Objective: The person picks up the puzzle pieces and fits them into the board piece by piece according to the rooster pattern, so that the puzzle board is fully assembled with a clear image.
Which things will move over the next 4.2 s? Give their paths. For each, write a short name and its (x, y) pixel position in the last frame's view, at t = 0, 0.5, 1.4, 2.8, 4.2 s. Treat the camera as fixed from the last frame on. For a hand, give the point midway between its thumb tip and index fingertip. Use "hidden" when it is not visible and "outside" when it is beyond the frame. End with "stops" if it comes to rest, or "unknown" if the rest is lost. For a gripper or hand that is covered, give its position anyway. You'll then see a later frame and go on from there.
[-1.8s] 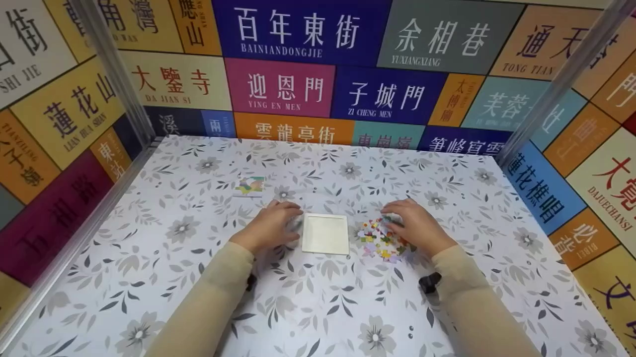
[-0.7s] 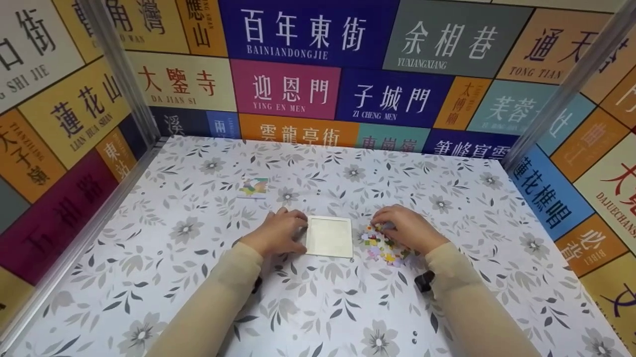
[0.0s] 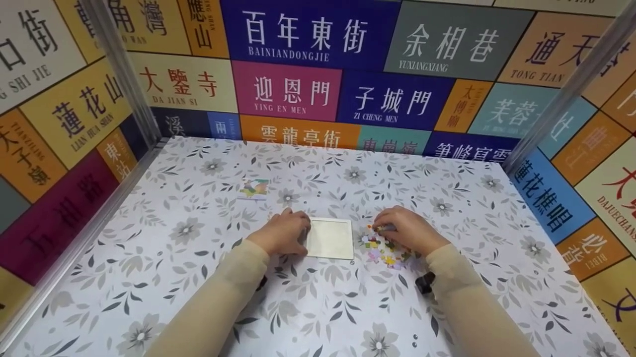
red and yellow rooster-head puzzle piece: (376, 228) (375, 229) (350, 228) (317, 226) (318, 227)
right hand: (382, 226) (381, 227) (361, 226) (329, 225) (360, 224)

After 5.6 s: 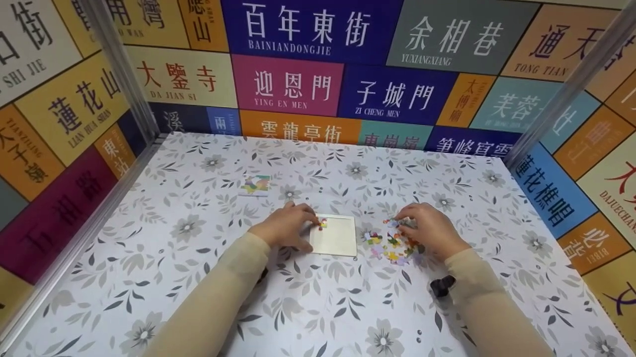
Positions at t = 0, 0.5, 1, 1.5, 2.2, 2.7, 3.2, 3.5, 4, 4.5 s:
blue and purple puzzle piece: (392, 224) (392, 224) (390, 223) (388, 220) (370, 218) (355, 222) (345, 222) (338, 224) (332, 224) (330, 223)
right hand: (402, 220) (400, 220) (400, 221) (397, 219) (381, 220) (368, 222) (359, 222) (353, 222) (344, 221) (341, 221)

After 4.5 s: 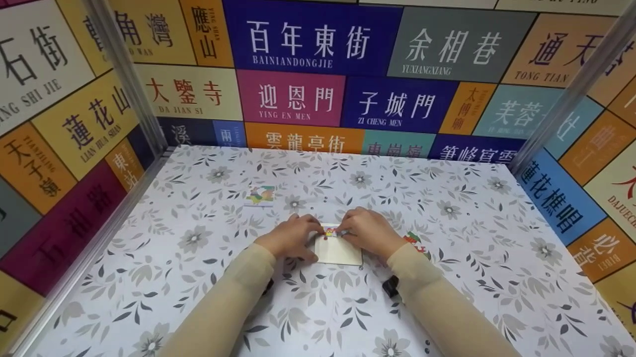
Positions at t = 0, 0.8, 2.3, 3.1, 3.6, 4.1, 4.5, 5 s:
right hand: (346, 230) (345, 231) (373, 234) (399, 230) (413, 231) stops

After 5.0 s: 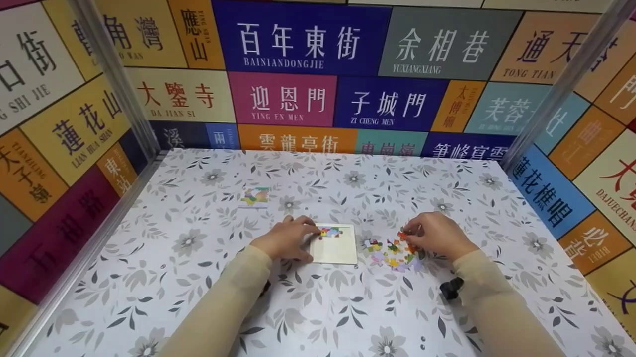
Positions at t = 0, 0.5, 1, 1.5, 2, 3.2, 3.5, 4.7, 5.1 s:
orange and green puzzle piece: (403, 236) (392, 233) (373, 232) (356, 235) (348, 235) (342, 234) stops
right hand: (410, 231) (399, 230) (379, 228) (363, 231) (356, 230) (351, 231) (351, 232) (380, 238) (380, 240)

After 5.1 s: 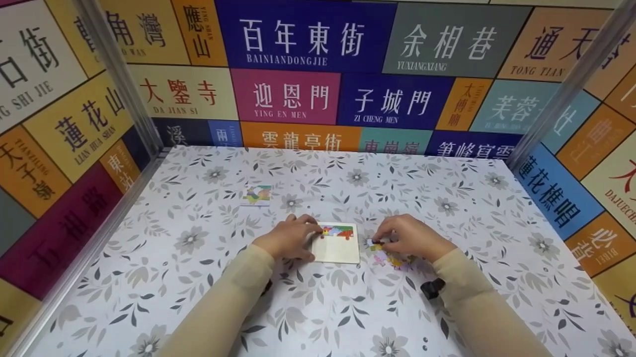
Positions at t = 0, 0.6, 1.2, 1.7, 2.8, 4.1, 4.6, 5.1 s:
green and dark purple puzzle piece: (376, 245) (376, 245) (374, 241) (368, 241) (347, 238) (323, 243) stops
right hand: (383, 240) (382, 240) (385, 238) (379, 236) (357, 234) (331, 238) stops

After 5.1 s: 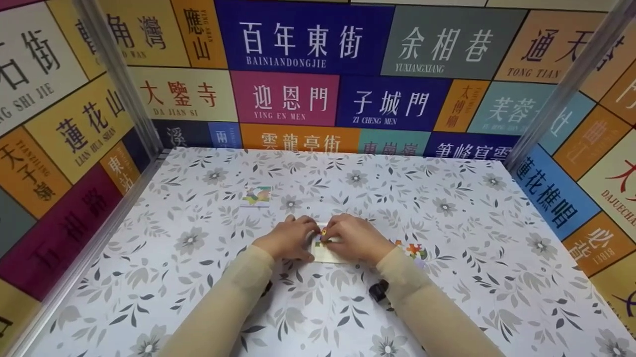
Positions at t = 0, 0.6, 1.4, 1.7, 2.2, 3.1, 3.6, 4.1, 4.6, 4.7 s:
right hand: (330, 239) (347, 236) (375, 239) (380, 236) (387, 236) (401, 240) (402, 241) (400, 239) stops

